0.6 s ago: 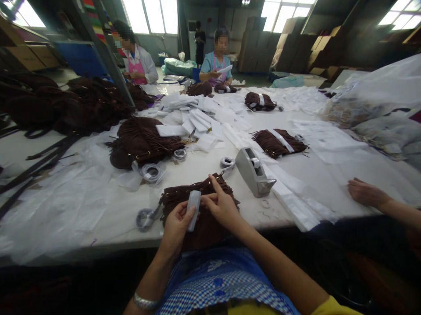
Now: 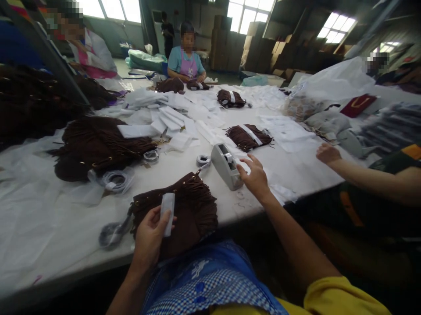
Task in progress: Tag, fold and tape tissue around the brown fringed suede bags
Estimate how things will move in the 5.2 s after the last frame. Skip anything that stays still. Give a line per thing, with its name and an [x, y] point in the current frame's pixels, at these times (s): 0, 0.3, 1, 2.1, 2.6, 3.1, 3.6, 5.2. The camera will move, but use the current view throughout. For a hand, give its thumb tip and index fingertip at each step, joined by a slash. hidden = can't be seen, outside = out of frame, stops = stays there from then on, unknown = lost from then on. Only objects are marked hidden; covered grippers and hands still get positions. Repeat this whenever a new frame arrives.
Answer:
brown fringed suede bag: [179, 214] [179, 213] [180, 213] [179, 216] [179, 215] [182, 224] [188, 227] [188, 222]
left hand: [171, 211]/[167, 207] [172, 210]/[167, 206] [171, 211]/[167, 206] [168, 217]/[165, 205] [166, 216]/[163, 203] [165, 187]/[167, 182] [164, 199]/[174, 197] [178, 184]/[178, 183]
right hand: [236, 165]/[237, 162] [243, 161]/[239, 167] [243, 180]/[243, 183] [179, 206]/[181, 185] [168, 211]/[170, 188] [198, 169]/[197, 166] [204, 160]/[204, 158] [177, 175]/[171, 170]

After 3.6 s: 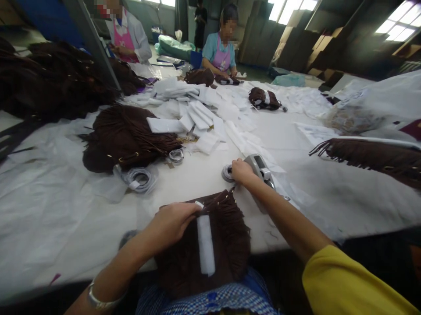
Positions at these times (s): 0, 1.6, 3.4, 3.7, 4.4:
brown fringed suede bag: [205, 241] [208, 238] [217, 210] [211, 233] [211, 233]
left hand: [192, 216]/[203, 215] [204, 195]/[203, 193] [187, 93]/[184, 102] [187, 105]/[179, 108] [159, 222]/[157, 206]
right hand: [233, 170]/[233, 167] [208, 189]/[201, 181] [144, 251]/[138, 245] [179, 169]/[172, 165] [175, 162]/[168, 160]

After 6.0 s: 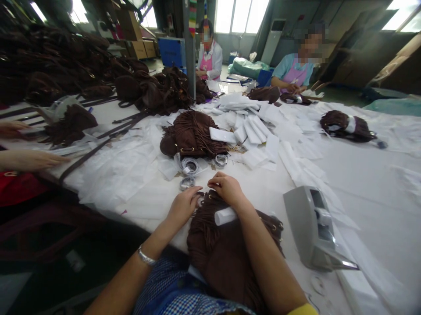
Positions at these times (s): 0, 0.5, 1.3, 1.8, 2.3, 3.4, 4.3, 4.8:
left hand: [199, 194]/[203, 189] [199, 193]/[203, 191] [199, 192]/[203, 190] [200, 192]/[203, 189] [202, 195]/[205, 193] [204, 189]/[202, 184] [192, 185]/[192, 172] [214, 193]/[205, 164]
right hand: [210, 185]/[207, 185] [211, 186]/[205, 190] [210, 189]/[203, 190] [204, 193]/[203, 187] [204, 192]/[203, 190] [203, 189]/[202, 188] [218, 190]/[212, 190] [210, 186]/[209, 170]

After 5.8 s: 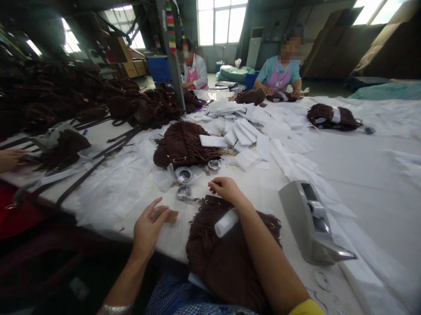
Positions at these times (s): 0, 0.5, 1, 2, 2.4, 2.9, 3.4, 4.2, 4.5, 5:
brown fringed suede bag: [230, 249] [228, 245] [230, 233] [235, 237] [236, 236] [238, 232] [229, 239] [232, 245] [233, 239] [234, 235]
brown cardboard hang tag: [170, 216] [184, 212] stops
left hand: [170, 209]/[161, 199] [183, 188]/[178, 187] [216, 181]/[216, 179] [228, 211]/[236, 208] [229, 203]/[237, 195] [226, 218]/[240, 209] [229, 197]/[228, 192] [188, 237]/[191, 230] [218, 280]/[233, 263] [219, 256]/[240, 256]
right hand: [209, 184]/[209, 190] [216, 203]/[214, 201] [217, 212]/[207, 205] [245, 211]/[247, 209] [245, 206]/[248, 202] [249, 210]/[251, 210] [242, 198]/[245, 200] [232, 286]/[228, 260] [237, 288]/[233, 260] [292, 279]/[279, 258]

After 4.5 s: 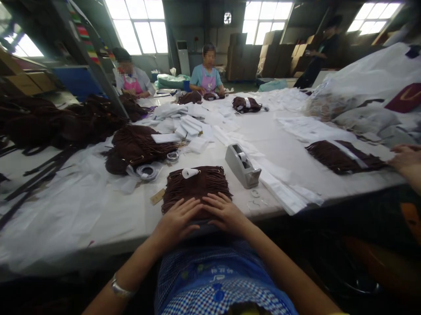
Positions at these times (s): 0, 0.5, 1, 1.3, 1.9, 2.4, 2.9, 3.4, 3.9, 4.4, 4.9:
brown fringed suede bag: [196, 191] [197, 190] [197, 192] [194, 190] [195, 191] [192, 191] [192, 191] [189, 192] [187, 189] [190, 189] [191, 188]
left hand: [194, 223]/[201, 206] [193, 212]/[206, 204] [192, 213]/[206, 204] [191, 214]/[205, 204] [190, 213]/[205, 203] [192, 214]/[205, 204] [199, 212]/[208, 203] [202, 213]/[208, 203] [203, 213]/[209, 203] [202, 215]/[210, 207] [200, 212]/[208, 205]
right hand: [210, 223]/[202, 207] [236, 196]/[227, 190] [237, 188]/[233, 188] [223, 196]/[222, 196] [227, 174]/[221, 173] [205, 171]/[196, 161] [195, 180]/[187, 182] [177, 182]/[165, 187] [168, 185]/[152, 192] [166, 199]/[152, 207] [154, 208]/[144, 212]

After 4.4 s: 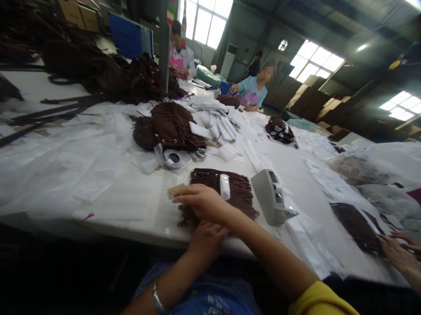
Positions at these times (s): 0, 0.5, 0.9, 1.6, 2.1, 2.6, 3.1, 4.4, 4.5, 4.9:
long white tissue strip: hidden hidden hidden hidden hidden [301, 198] [270, 207] [232, 196] [229, 199] [227, 191]
left hand: [219, 234]/[230, 229] [220, 230]/[229, 225] [218, 229]/[226, 227] [213, 225]/[233, 208] [211, 224]/[229, 210] [209, 223]/[229, 210] [224, 220]/[227, 193] [221, 219]/[233, 207] stops
right hand: [192, 201]/[174, 203] [175, 205]/[162, 204] [195, 206]/[182, 203] [236, 211]/[231, 191] [307, 213]/[309, 207] [313, 193]/[309, 194] [257, 204]/[250, 187] [225, 196]/[221, 174] [224, 187]/[217, 169] [224, 138]/[220, 135]

